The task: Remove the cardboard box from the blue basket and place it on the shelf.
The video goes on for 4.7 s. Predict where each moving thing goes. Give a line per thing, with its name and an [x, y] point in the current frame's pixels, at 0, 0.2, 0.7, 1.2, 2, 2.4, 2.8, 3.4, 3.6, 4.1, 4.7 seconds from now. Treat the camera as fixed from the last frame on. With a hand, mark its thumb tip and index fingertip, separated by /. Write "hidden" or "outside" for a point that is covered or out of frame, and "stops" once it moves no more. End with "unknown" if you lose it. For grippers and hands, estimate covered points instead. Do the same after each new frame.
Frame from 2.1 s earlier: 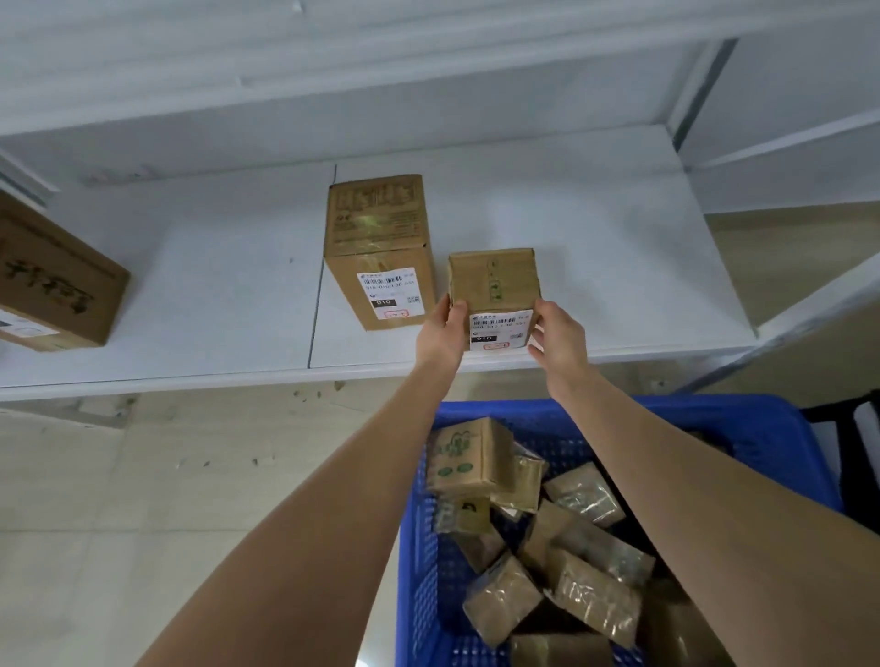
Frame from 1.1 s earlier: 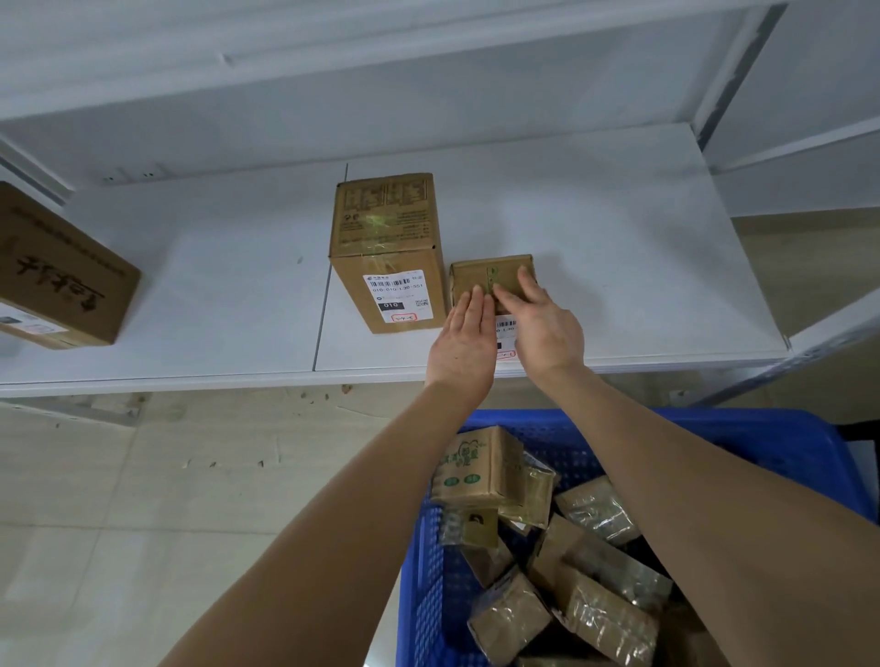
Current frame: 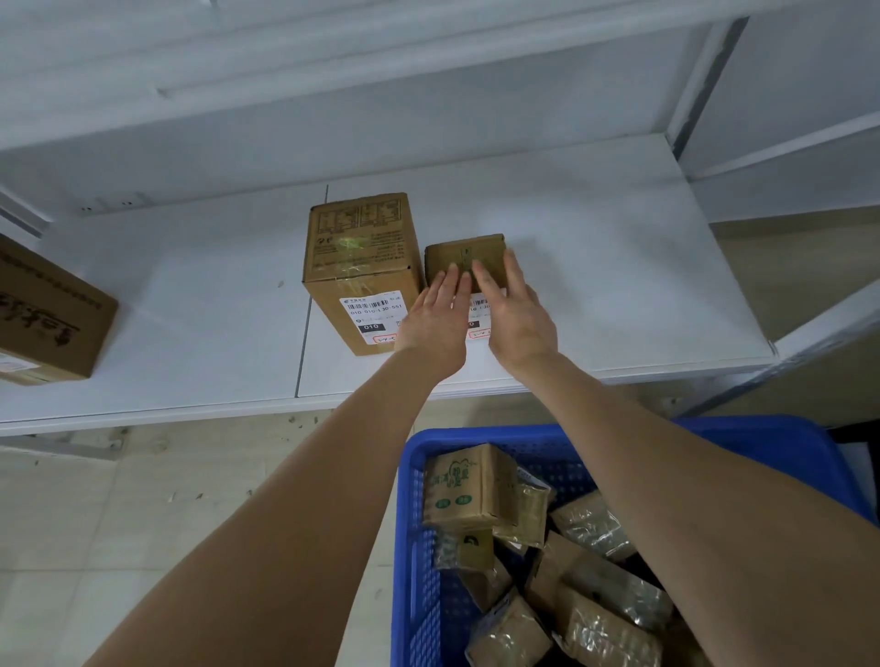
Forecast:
cardboard box with green print and tape: [470, 487] [470, 487] [480, 483] [481, 489] [592, 437] hidden hidden hidden hidden hidden hidden
left hand: [448, 330]/[460, 263] [453, 365]/[464, 296] [479, 508]/[475, 470] [471, 482]/[462, 481] [578, 367]/[471, 367] unknown
right hand: [496, 325]/[479, 257] [526, 360]/[505, 285] [503, 504]/[549, 479] [457, 503]/[516, 493] [727, 549]/[714, 537] unknown

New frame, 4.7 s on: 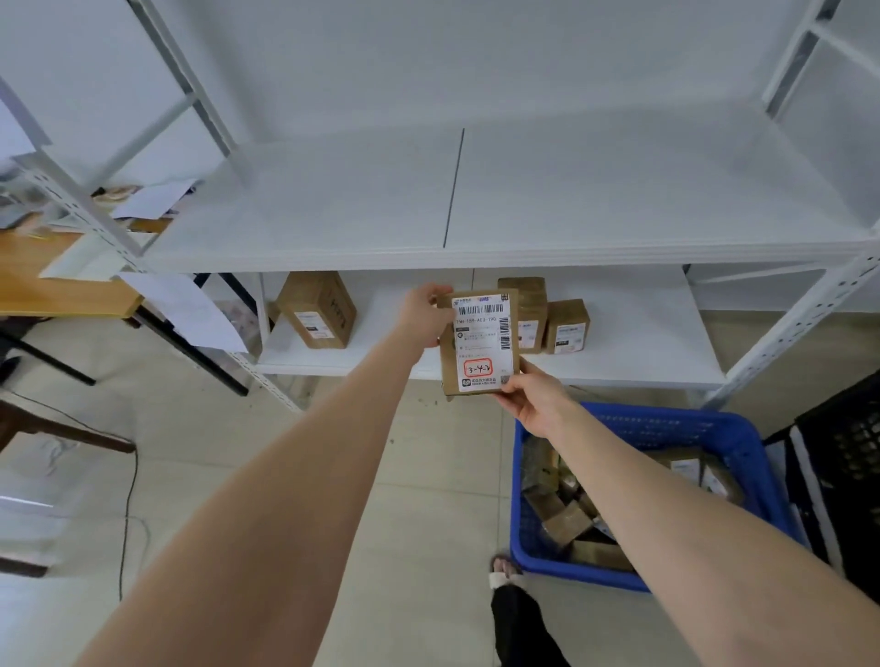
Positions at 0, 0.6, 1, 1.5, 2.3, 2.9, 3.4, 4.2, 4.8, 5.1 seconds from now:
cardboard box with green print and tape: [480, 341] [428, 341] [418, 349] [393, 339] [398, 341] [392, 338] [388, 332] [379, 324] [373, 329] [373, 329]
left hand: [449, 315]/[451, 288] [393, 307]/[394, 289] [381, 316]/[386, 300] [358, 316]/[363, 303] [363, 344]/[361, 332] [362, 350]/[365, 326] [359, 343]/[363, 320] [357, 340]/[360, 313] [420, 350]/[435, 326] [471, 371]/[491, 356]
right hand: [501, 391]/[508, 360] [439, 363]/[447, 346] [422, 362]/[433, 350] [390, 350]/[399, 341] [387, 360]/[394, 350] [383, 344]/[375, 322] [380, 336]/[372, 317] [381, 338]/[378, 309] [438, 359]/[451, 330] [492, 395]/[512, 366]

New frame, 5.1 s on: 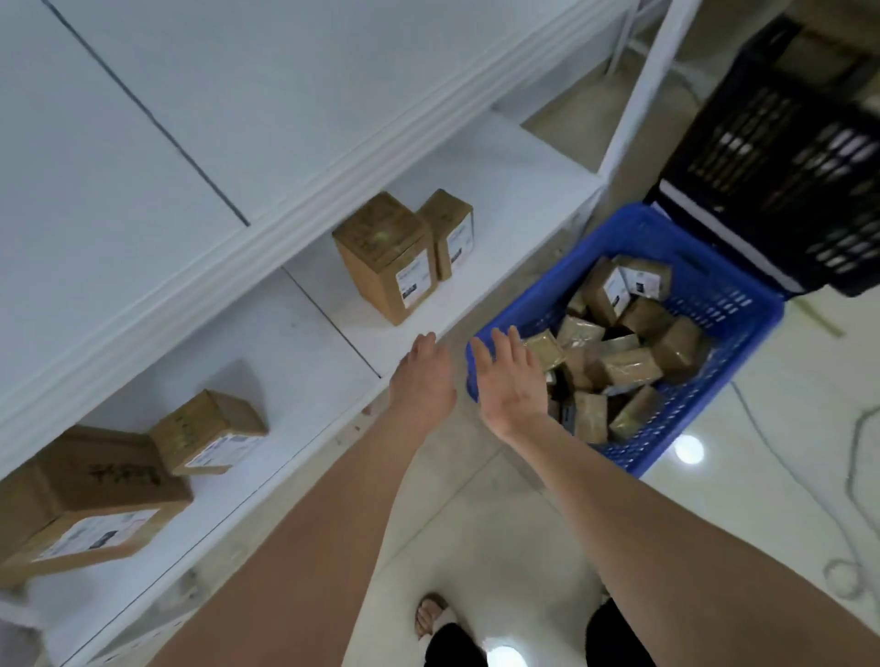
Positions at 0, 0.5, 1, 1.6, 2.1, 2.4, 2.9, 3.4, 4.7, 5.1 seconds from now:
small taped brown box with white label: [631, 367] [631, 367] [631, 367] [635, 368] [618, 213] [662, 99] outside outside hidden outside
left hand: [440, 378]/[442, 337] [659, 346]/[651, 313] [660, 323]/[641, 302] [631, 355]/[603, 373] [601, 213]/[587, 228] [647, 121]/[618, 121] outside unknown
right hand: [490, 383]/[479, 326] [699, 346]/[688, 295] [706, 314]/[694, 283] [637, 350]/[645, 360] [636, 221]/[631, 215] [686, 114]/[661, 111] outside outside outside outside

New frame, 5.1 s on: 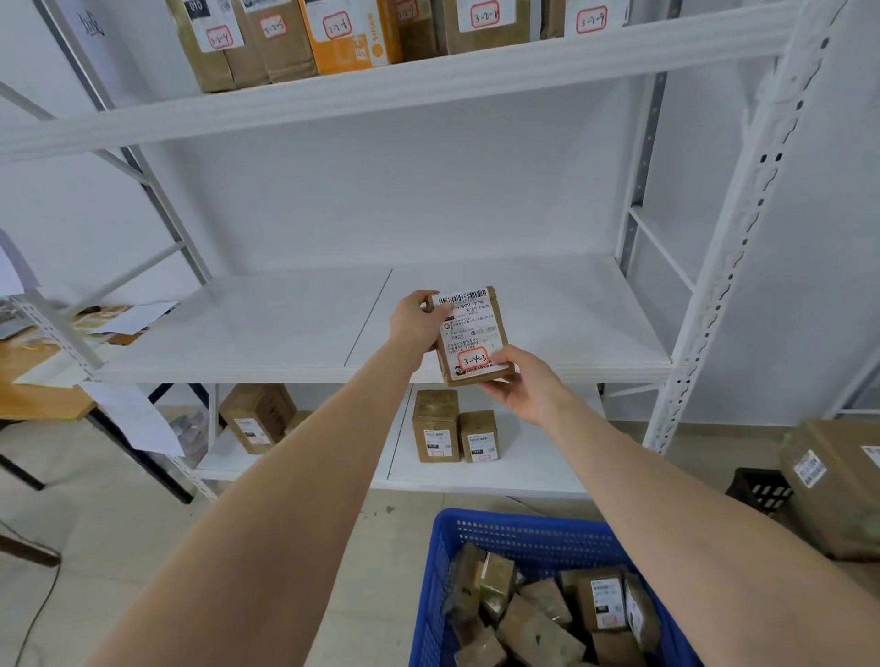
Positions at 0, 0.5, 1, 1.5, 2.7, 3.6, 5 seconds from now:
small taped brown box with white label: [470, 336] [434, 398] [356, 445] [338, 447] [354, 453] [352, 442] [348, 442]
left hand: [445, 305]/[438, 295] [406, 374]/[405, 361] [318, 433]/[326, 415] [307, 433]/[316, 419] [328, 447]/[334, 434] [328, 455]/[336, 431] [378, 468]/[399, 448]
right hand: [487, 361]/[484, 355] [446, 417]/[447, 403] [352, 464]/[359, 445] [331, 461]/[346, 447] [344, 465]/[361, 455] [347, 447]/[348, 430] [393, 483]/[412, 461]

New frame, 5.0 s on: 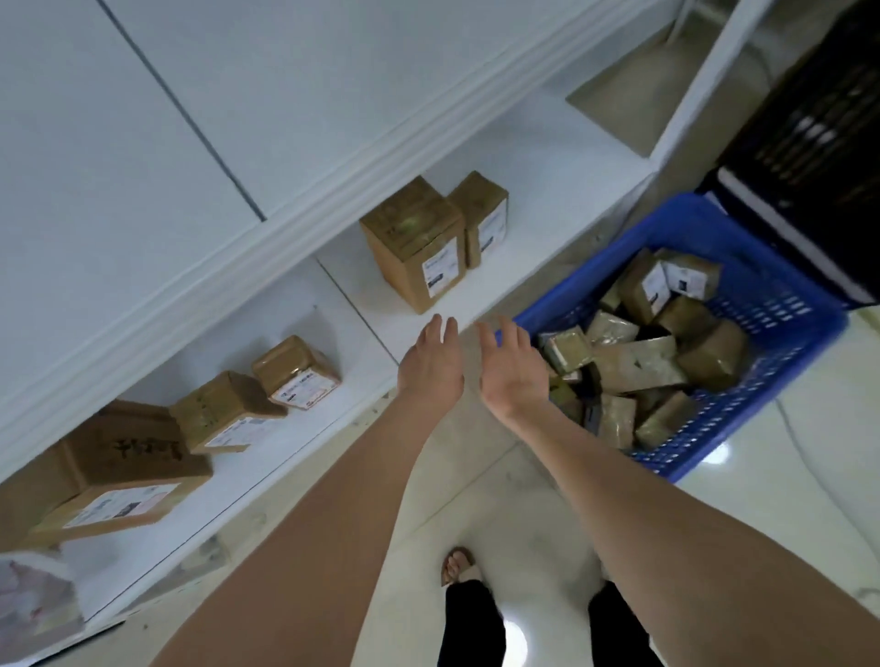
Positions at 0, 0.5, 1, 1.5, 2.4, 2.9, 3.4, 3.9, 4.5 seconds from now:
taped cardboard box with yellow label: [567, 349] [567, 349] [567, 349] [568, 350] [630, 281] [761, 76] outside outside outside
left hand: [447, 364]/[448, 309] [674, 369]/[664, 326] [661, 359]/[635, 328] [585, 347]/[554, 344] [658, 265]/[655, 260] outside unknown
right hand: [489, 361]/[484, 311] [715, 377]/[713, 320] [704, 348]/[695, 304] [584, 334]/[583, 322] [661, 226]/[650, 266] outside outside unknown

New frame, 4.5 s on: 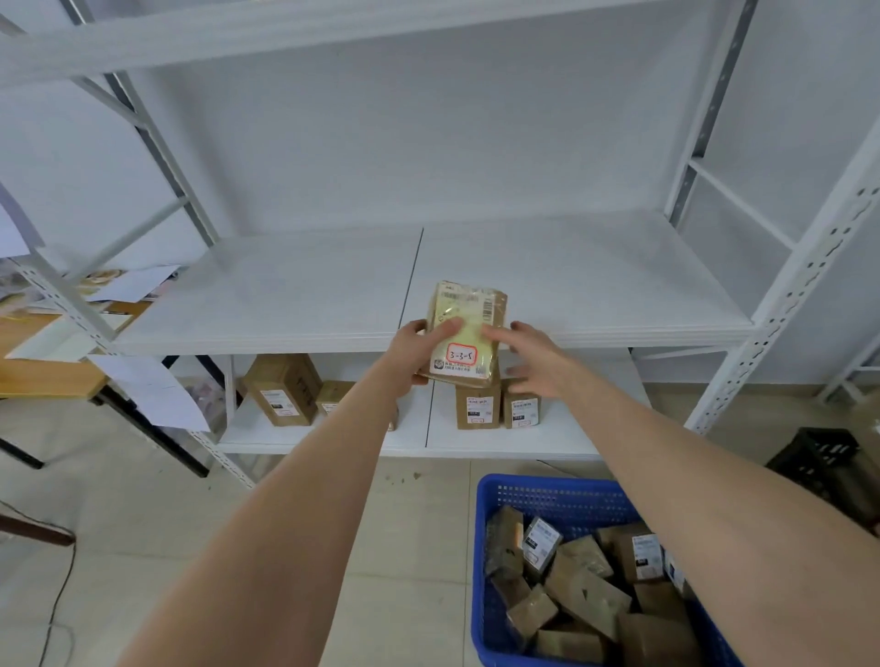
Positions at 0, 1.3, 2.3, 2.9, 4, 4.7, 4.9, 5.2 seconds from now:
taped cardboard box with yellow label: [465, 333] [415, 314] [290, 253] [262, 250] [428, 283] [419, 292] [418, 292] [414, 287]
left hand: [459, 320]/[437, 328] [389, 292]/[392, 270] [255, 232]/[272, 215] [238, 227]/[254, 214] [408, 282]/[410, 265] [399, 296]/[400, 278] [399, 297]/[401, 278] [398, 292]/[412, 269]
right hand: [474, 334]/[503, 329] [421, 348]/[441, 322] [303, 289]/[320, 268] [275, 283]/[280, 265] [444, 306]/[444, 298] [435, 311]/[440, 301] [429, 311]/[455, 288] [432, 297]/[425, 267]

